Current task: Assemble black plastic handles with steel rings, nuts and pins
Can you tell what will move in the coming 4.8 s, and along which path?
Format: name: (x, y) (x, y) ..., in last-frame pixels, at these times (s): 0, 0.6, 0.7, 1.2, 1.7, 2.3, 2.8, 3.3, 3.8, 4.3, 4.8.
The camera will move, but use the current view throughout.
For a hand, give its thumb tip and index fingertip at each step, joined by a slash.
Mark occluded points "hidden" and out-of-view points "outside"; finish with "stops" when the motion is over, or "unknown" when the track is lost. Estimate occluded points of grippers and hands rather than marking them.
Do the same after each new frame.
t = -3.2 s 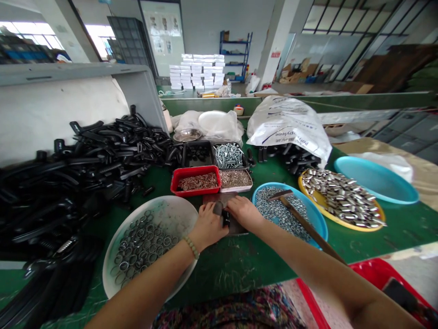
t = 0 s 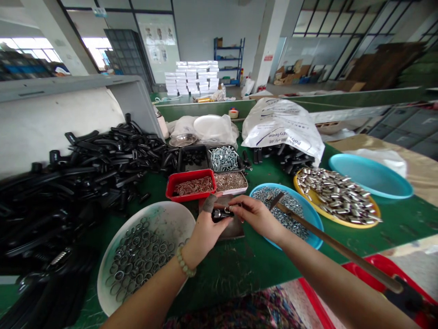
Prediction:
black plastic handle with spring mount: (218, 216) (224, 213) (229, 221) (226, 218) (227, 222) (222, 220) (220, 228) (214, 227) (206, 225) (213, 226) (213, 226)
curved black plastic lever handle: hidden hidden hidden hidden hidden hidden (265, 161) (258, 255) (225, 211) (209, 206) (209, 206)
shiny steel sleeve: (227, 210) (230, 208) (229, 206) (223, 201) (222, 205) (218, 204) (214, 202) (215, 207) (217, 215) (229, 215) (229, 215)
left hand: (230, 217)/(222, 195) (236, 215)/(236, 203) (239, 211)/(239, 206) (229, 205)/(226, 206) (229, 207)/(226, 211) (223, 206)/(221, 210) (216, 206)/(215, 214) unknown
right hand: (233, 208)/(229, 207) (230, 200)/(235, 205) (234, 187)/(237, 190) (256, 171)/(256, 170) (282, 184)/(277, 183) (259, 172)/(254, 172) (269, 158)/(262, 158) (228, 207)/(233, 223) (220, 186)/(212, 199) (206, 180)/(205, 184) (239, 200)/(237, 197)

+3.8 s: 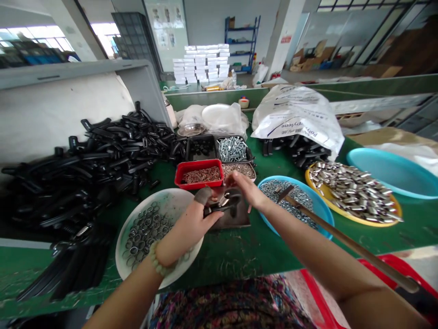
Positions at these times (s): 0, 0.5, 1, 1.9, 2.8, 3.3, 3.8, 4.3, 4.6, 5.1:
wooden-handled hammer: (323, 224) (323, 224) (323, 224) (323, 224) (286, 199) (252, 192) (260, 194) (306, 209) stops
black plastic handle with spring mount: (213, 210) (218, 212) (218, 212) (218, 212) (231, 215) (227, 208) (229, 211) (227, 197) (219, 205) (217, 208)
curved black plastic lever handle: (233, 196) (217, 192) (217, 192) (217, 192) (225, 193) (228, 194) (228, 194) (236, 213) (232, 212) (232, 212)
shiny steel sleeve: (224, 201) (235, 203) (235, 203) (235, 203) (235, 202) (235, 201) (234, 203) (238, 192) (227, 193) (226, 193)
left hand: (222, 207)/(222, 195) (205, 175)/(206, 175) (200, 169)/(205, 171) (218, 186)/(219, 191) (234, 204)/(231, 208) (219, 207)/(226, 200) (224, 216)/(227, 200) (227, 201)/(228, 208) (225, 185)/(219, 187) (235, 164)/(233, 168)
right hand: (228, 174)/(219, 187) (213, 169)/(212, 172) (246, 189)/(244, 186) (240, 195)/(242, 198) (282, 200)/(279, 196) (255, 200)/(249, 194) (260, 199)/(255, 191) (250, 174)/(248, 173) (238, 168)/(237, 169) (240, 173)/(239, 174)

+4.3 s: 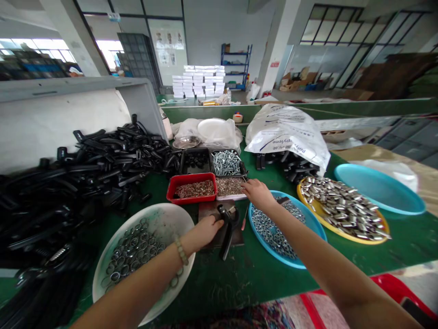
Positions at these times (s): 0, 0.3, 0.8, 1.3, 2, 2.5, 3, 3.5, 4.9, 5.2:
black plastic handle with spring mount: (220, 215) (212, 223) (211, 227) (211, 227) (217, 222) (219, 223) (217, 224) stops
shiny steel sleeve: (232, 209) (220, 211) stops
thin red-handled awl: (244, 221) (244, 221) (244, 221) (244, 221) (244, 221) (244, 221) (244, 221) hidden (225, 219) (221, 219)
left hand: (221, 220)/(222, 228) (218, 202)/(213, 204) (229, 180)/(228, 183) (217, 202)/(218, 205) (218, 220)/(220, 221) (218, 228)/(221, 227) (220, 231)/(220, 228) (220, 230)/(220, 225) stops
right hand: (244, 190)/(242, 189) (232, 184)/(232, 185) (234, 189)/(233, 190) (225, 204)/(224, 206) (229, 212)/(227, 214) (232, 204)/(230, 204) (225, 206)/(224, 207) (227, 211)/(225, 214) (232, 216)/(231, 216) (230, 218)/(227, 217)

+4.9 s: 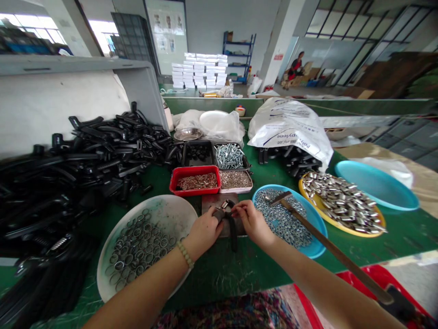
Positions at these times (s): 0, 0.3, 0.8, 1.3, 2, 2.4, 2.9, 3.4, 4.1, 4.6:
wooden-handled hammer: (315, 233) (315, 233) (315, 233) (315, 233) (315, 233) (315, 233) (278, 211) (249, 196) (245, 213) (279, 213)
thin red-handled awl: (236, 210) (232, 211) (232, 210) (244, 203) (245, 210) (247, 215) stops
left hand: (222, 222)/(224, 214) (222, 223)/(223, 215) (223, 222)/(223, 215) (223, 222)/(223, 213) (223, 222)/(223, 213) (222, 222)/(223, 213) (223, 223)/(223, 217) (221, 222)/(223, 218) (228, 177)/(225, 178) (233, 173)/(232, 174)
right hand: (239, 208)/(237, 208) (235, 211)/(232, 210) (233, 207)/(232, 208) (242, 196)/(244, 200) (249, 206)/(250, 210) (246, 217)/(244, 210) (279, 217)/(276, 206) (250, 208)/(243, 195) (251, 221)/(243, 214) (273, 218)/(269, 212)

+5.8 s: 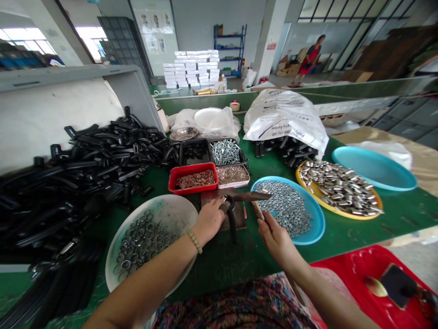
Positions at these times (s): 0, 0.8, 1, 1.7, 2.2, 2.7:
wooden-handled hammer: (261, 217) (250, 210) (292, 204) (299, 218) stops
black plastic handle with spring mount: (224, 207) (216, 217) (216, 219) (226, 219) (233, 229) (234, 206)
curved black plastic lever handle: (232, 222) (233, 221) (234, 222) (238, 207) (249, 224) (249, 210)
left hand: (225, 212)/(228, 208) (204, 212)/(206, 206) (176, 180)/(178, 183) (190, 182)/(192, 180) (213, 207)/(212, 205) (197, 229)/(199, 225)
right hand: (260, 221)/(254, 213) (255, 216)/(249, 206) (293, 209)/(293, 196) (234, 209)/(241, 210) (246, 214)/(241, 222) (244, 218)/(245, 204)

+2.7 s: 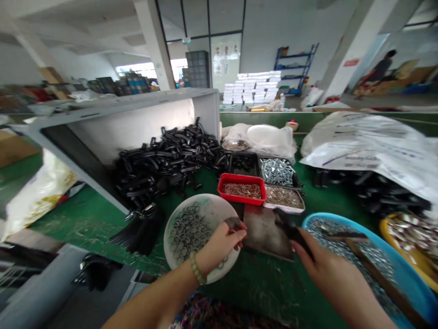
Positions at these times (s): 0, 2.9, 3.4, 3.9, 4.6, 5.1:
bunch of assembled black hand grips: (140, 230) (53, 311) hidden hidden hidden hidden
silver bolt: hidden hidden hidden hidden (287, 169) (277, 208)
left hand: (247, 234)/(248, 233) (48, 305)/(67, 305) unknown

